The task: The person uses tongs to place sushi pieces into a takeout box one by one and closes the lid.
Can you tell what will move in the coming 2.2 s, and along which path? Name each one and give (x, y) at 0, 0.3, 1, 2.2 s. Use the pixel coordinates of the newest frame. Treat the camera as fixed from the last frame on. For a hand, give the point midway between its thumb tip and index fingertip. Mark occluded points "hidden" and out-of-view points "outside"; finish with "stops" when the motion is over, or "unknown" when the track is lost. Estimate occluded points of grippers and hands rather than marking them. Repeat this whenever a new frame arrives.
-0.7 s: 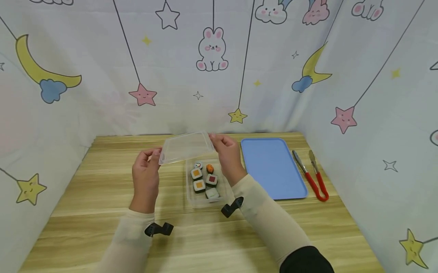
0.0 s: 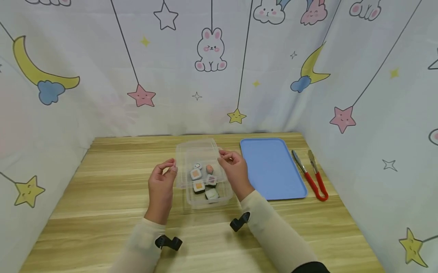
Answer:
clear plastic takeout box lid: (198, 163) (203, 169) (207, 174) (206, 175)
left hand: (172, 166) (177, 173) (184, 178) (200, 174)
right hand: (216, 158) (220, 164) (223, 171) (210, 170)

